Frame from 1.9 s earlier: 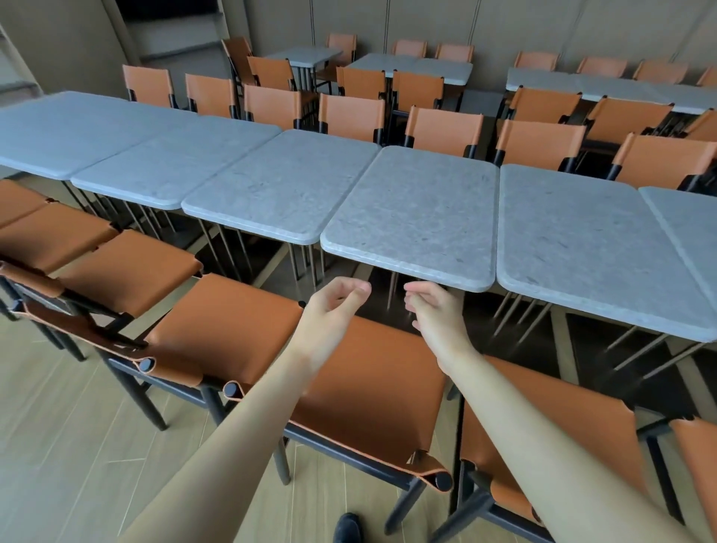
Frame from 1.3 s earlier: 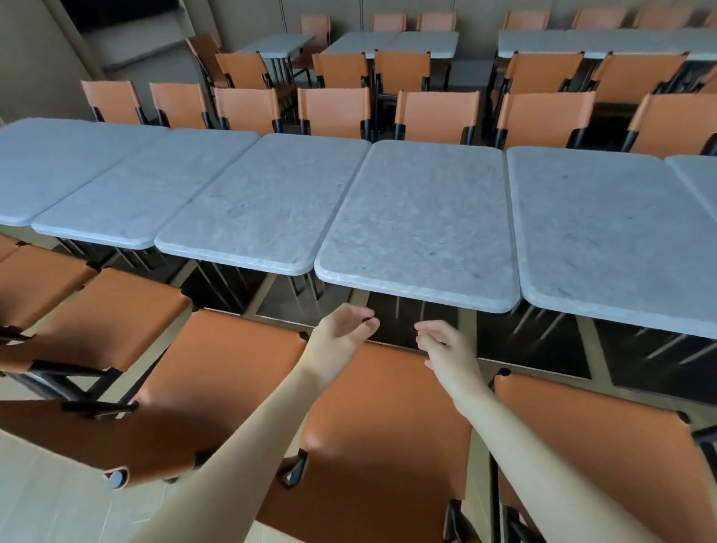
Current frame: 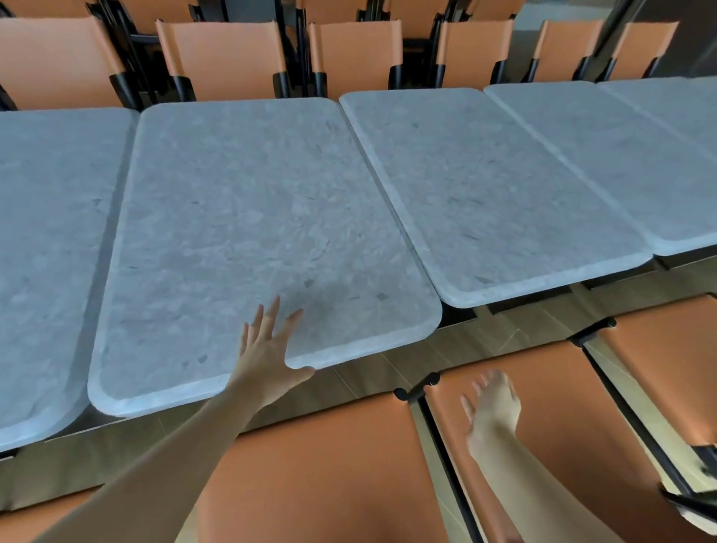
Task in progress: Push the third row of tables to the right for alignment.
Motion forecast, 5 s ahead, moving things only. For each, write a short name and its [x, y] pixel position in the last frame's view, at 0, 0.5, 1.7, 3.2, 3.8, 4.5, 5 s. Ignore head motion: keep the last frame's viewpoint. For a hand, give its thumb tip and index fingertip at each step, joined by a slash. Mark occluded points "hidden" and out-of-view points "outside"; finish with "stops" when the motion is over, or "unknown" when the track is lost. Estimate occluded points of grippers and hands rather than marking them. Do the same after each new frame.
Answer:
grey marble-top table: [258, 233] [253, 246] [255, 254] [268, 271] [270, 276] [279, 285] [282, 284]
right hand: [491, 374]/[482, 367] [451, 309]/[470, 296] [365, 307]/[370, 282] [348, 362]/[361, 285] [349, 363]/[360, 286] [349, 361]/[359, 286] [347, 352]/[356, 279]

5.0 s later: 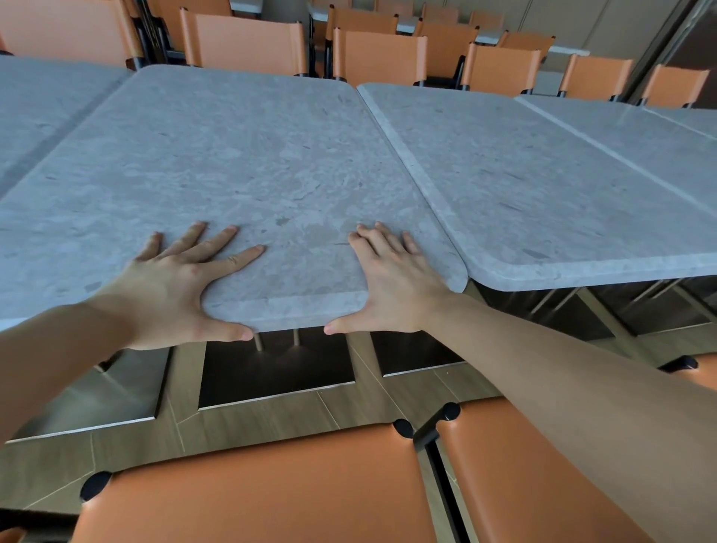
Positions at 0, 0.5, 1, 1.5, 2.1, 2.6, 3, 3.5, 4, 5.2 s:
grey marble-top table: [224, 181] [225, 177] [224, 178] [220, 173] [222, 183] [220, 179] [250, 161] stops
left hand: [250, 336]/[262, 239] [248, 328]/[264, 234] [247, 324]/[264, 233] [250, 322]/[263, 233] [251, 315]/[259, 225] [258, 314]/[257, 225] [242, 330]/[223, 260] unknown
right hand: [324, 330]/[351, 233] [323, 322]/[349, 229] [323, 319]/[349, 229] [322, 318]/[350, 225] [318, 309]/[360, 230] [334, 315]/[364, 237] [351, 273]/[357, 243] unknown

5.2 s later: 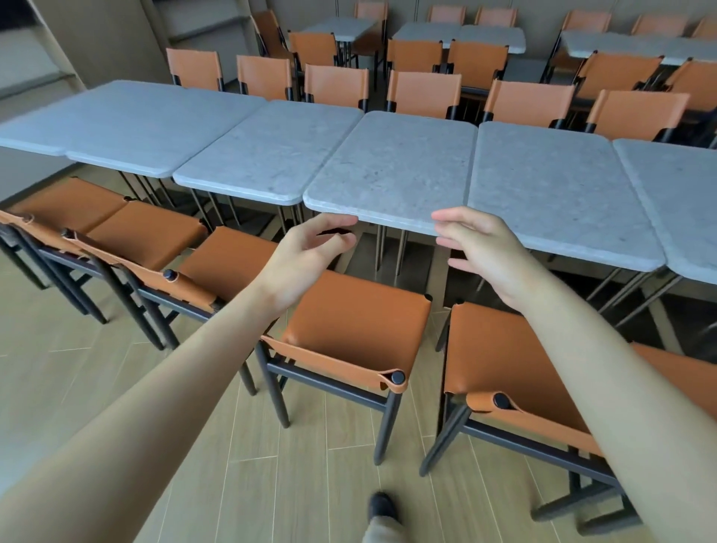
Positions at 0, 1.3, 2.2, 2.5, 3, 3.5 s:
left hand: [350, 238]/[361, 220] [362, 188]/[365, 179] [366, 221]/[378, 195] stops
right hand: [440, 223]/[429, 212] [393, 189]/[394, 188] [389, 219]/[411, 203] [391, 216]/[412, 200] [394, 218]/[412, 204] [390, 224]/[409, 202]

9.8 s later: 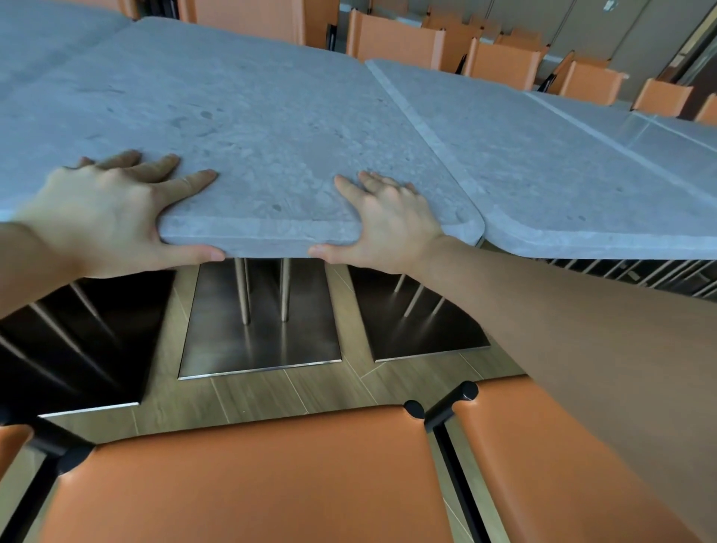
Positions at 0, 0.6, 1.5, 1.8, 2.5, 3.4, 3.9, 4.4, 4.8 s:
grey marble-top table: [235, 129] [229, 127] [221, 133] [247, 128] [272, 122] stops
right hand: [310, 247]/[342, 174] [311, 249]/[342, 174] [309, 246]/[342, 175] [316, 242]/[361, 188] unknown

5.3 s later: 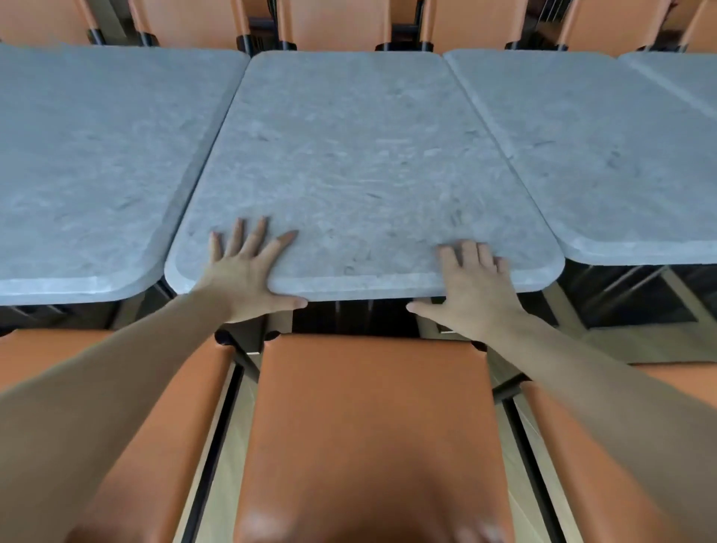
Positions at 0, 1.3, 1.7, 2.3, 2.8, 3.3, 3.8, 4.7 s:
grey marble-top table: [358, 166] [339, 169] [336, 164] [343, 157] [340, 156] [337, 159] [336, 159] [306, 136]
right hand: [407, 305]/[441, 252] [402, 294]/[422, 223] [401, 280]/[420, 213] [398, 279]/[422, 213] [395, 286]/[421, 224] [394, 287]/[419, 216] [395, 288]/[419, 223] [250, 240]/[267, 209]

